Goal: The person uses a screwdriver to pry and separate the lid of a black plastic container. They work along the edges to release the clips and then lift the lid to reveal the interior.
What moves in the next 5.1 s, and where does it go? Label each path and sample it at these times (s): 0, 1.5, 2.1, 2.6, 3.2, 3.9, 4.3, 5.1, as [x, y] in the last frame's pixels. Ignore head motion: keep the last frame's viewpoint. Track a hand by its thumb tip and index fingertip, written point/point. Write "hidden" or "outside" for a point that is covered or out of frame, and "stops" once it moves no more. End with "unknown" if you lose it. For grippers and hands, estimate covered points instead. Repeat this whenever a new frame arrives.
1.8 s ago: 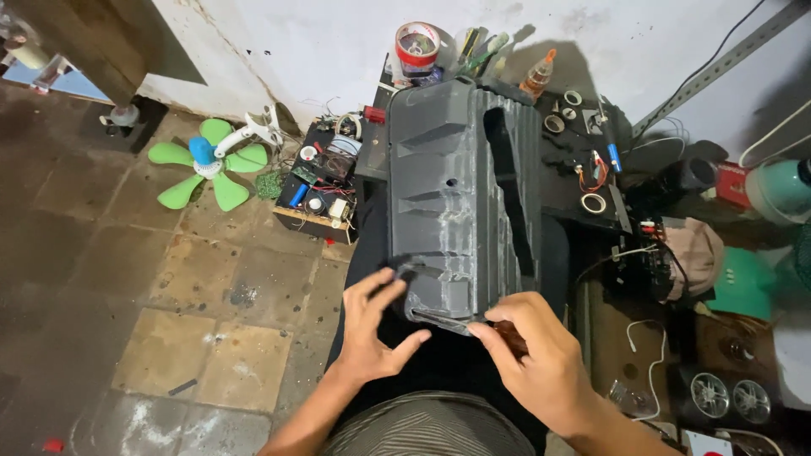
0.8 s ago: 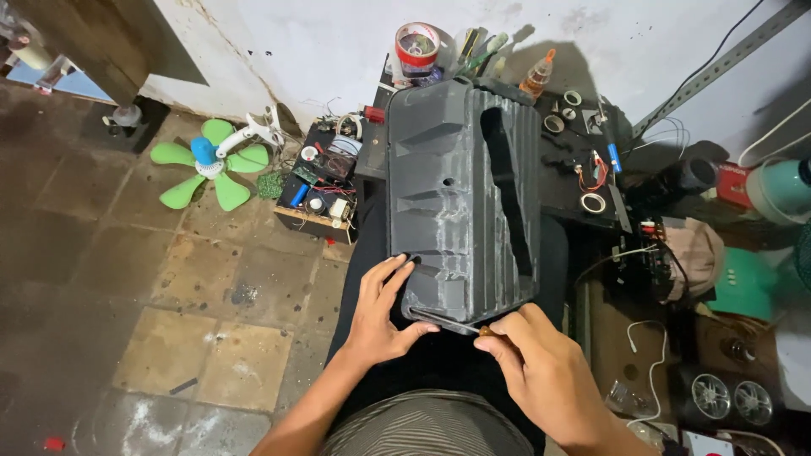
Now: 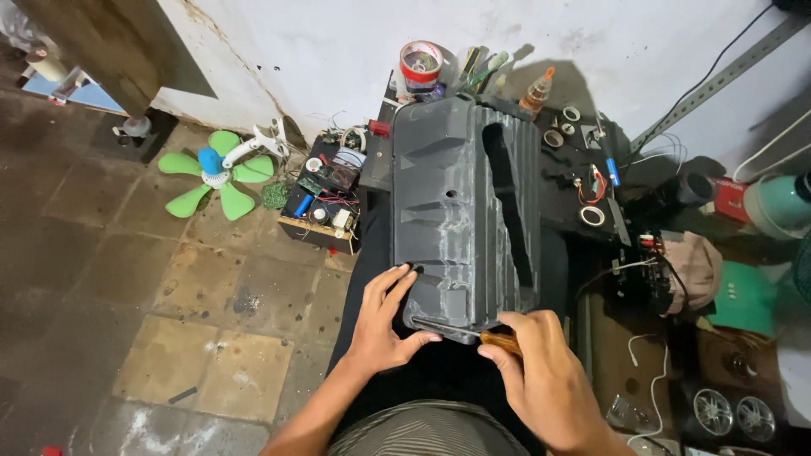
orange-handled screwdriver: [469, 333] [479, 345] [468, 333] [464, 331] [464, 331] [494, 243] [509, 226] [488, 245]
left hand: [439, 338]/[415, 275] [464, 343]/[469, 329] [396, 296]/[391, 267] [396, 296]/[389, 266] [396, 296]/[391, 266] [395, 296]/[390, 268] [396, 293]/[392, 267] [401, 287]/[380, 251]
right hand: [488, 350]/[503, 318] [489, 360]/[490, 353] [481, 349]/[484, 329] [474, 341]/[497, 357] [467, 348]/[499, 354] [455, 277]/[506, 229] [466, 276]/[513, 230] [451, 276]/[503, 222]

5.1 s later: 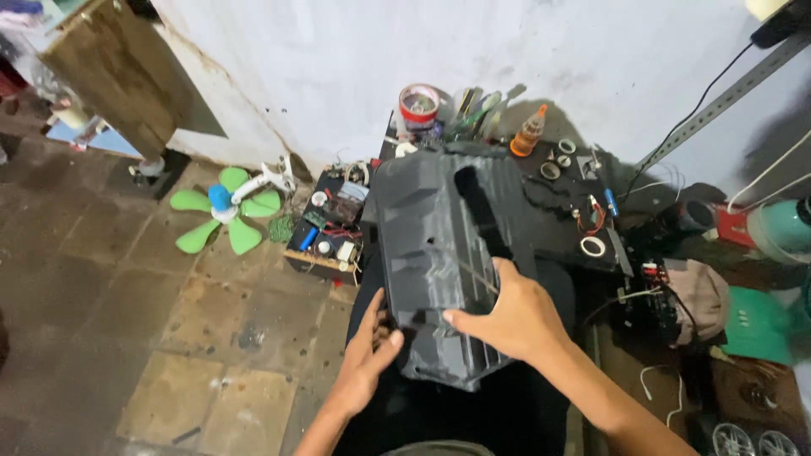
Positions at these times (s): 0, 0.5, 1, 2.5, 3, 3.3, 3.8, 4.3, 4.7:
black plastic container: [449, 260] [443, 256] [425, 237] [443, 256] [433, 250] [447, 228] [447, 197] [463, 181] [458, 189]
orange-handled screwdriver: [485, 282] [436, 323] [471, 314] [584, 228] [562, 222] [562, 198] [559, 183] [575, 179] [575, 186]
left hand: [400, 326]/[380, 288] [457, 367]/[438, 308] [460, 314]/[484, 303] [526, 206]/[472, 156] [494, 171]/[474, 169] [511, 136]/[486, 122] [522, 117]/[501, 116] [529, 102]/[511, 95] [534, 114]/[510, 109]
right hand: [449, 315]/[500, 259] [457, 349]/[456, 269] [523, 276]/[470, 256] [576, 251]/[580, 235] [529, 242]/[537, 244] [531, 209]/[551, 201] [525, 190]/[551, 180] [537, 178]/[563, 170] [532, 193]/[552, 183]

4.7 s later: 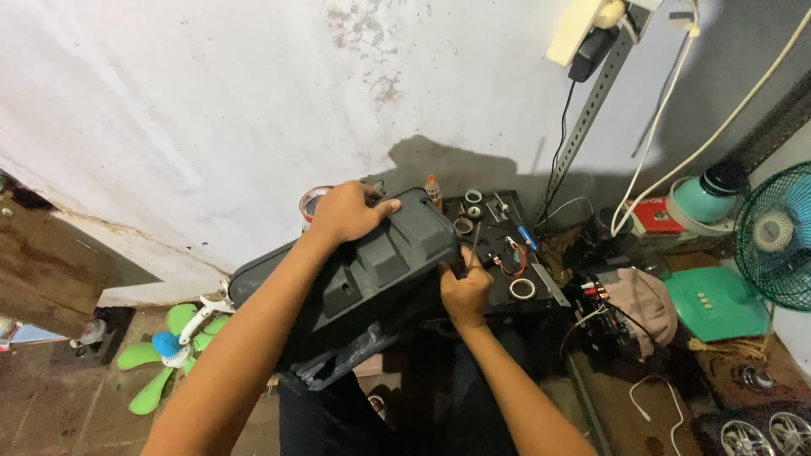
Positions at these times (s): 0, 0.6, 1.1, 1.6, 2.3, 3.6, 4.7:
orange-handled screwdriver: [474, 247] [478, 242] [460, 235] [457, 236] [455, 228] stops
right hand: [439, 265]/[452, 251] [489, 278]/[482, 251] [474, 256]/[466, 239] [460, 248]/[455, 234] [463, 239]/[458, 232] [458, 246]/[460, 235] [463, 250]/[463, 240]

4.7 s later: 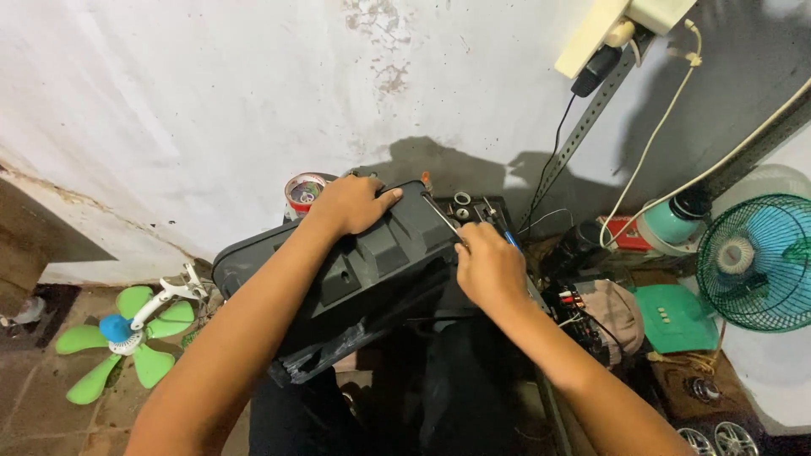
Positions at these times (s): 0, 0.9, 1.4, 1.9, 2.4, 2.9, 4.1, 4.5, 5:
right hand: [459, 250]/[460, 240] [451, 244]/[467, 244] [455, 235]/[473, 252] [452, 238]/[473, 240] [483, 235]/[481, 242] [474, 237]/[479, 246] [458, 242]/[468, 237] [456, 233]/[469, 230] [454, 234]/[466, 231]

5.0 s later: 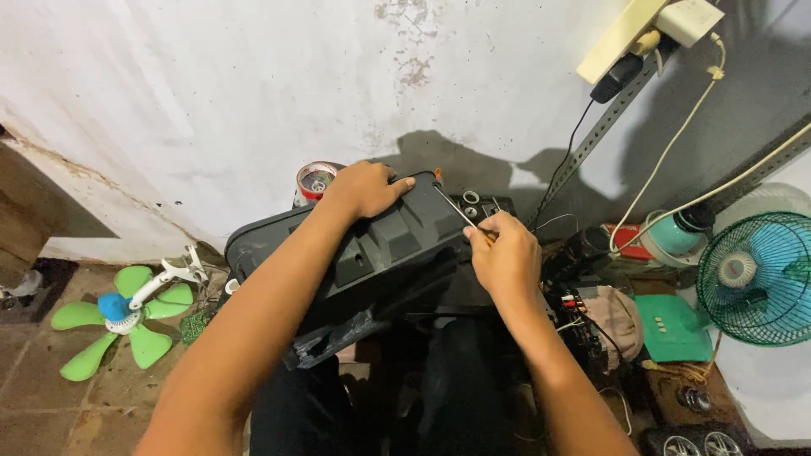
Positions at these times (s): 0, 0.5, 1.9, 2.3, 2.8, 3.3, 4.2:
orange-handled screwdriver: [469, 222] [466, 219] [470, 223] [468, 223] [466, 221] [475, 260] hidden
right hand: [470, 232]/[482, 230] [480, 226]/[486, 246] [466, 235]/[486, 234] [463, 237]/[481, 236] [464, 237]/[483, 240] [475, 274]/[482, 276] [425, 231]/[448, 210]

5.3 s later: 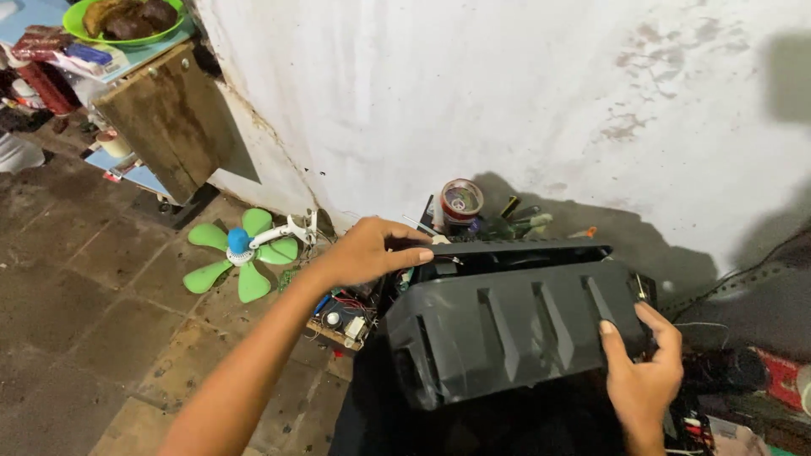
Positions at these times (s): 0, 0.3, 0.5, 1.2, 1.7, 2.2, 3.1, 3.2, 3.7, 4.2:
black plastic container lid: [507, 253] [492, 248] [490, 251] [494, 251] stops
left hand: [430, 255]/[434, 244] [409, 250]/[421, 235] [404, 260]/[411, 237] [403, 269]/[394, 250] [393, 285]/[411, 266] [416, 301]/[429, 299] [417, 300]/[422, 298] [414, 300]/[420, 297] [417, 296]/[420, 298] [418, 291]/[421, 298]
right hand: [611, 326]/[638, 309] [611, 324]/[639, 307] [611, 322]/[636, 305] [614, 321]/[640, 305] [617, 321]/[628, 300] [620, 322]/[629, 301] [645, 322]/[644, 304] [679, 331]/[670, 316] [587, 360]/[603, 362] [649, 393]/[654, 388]

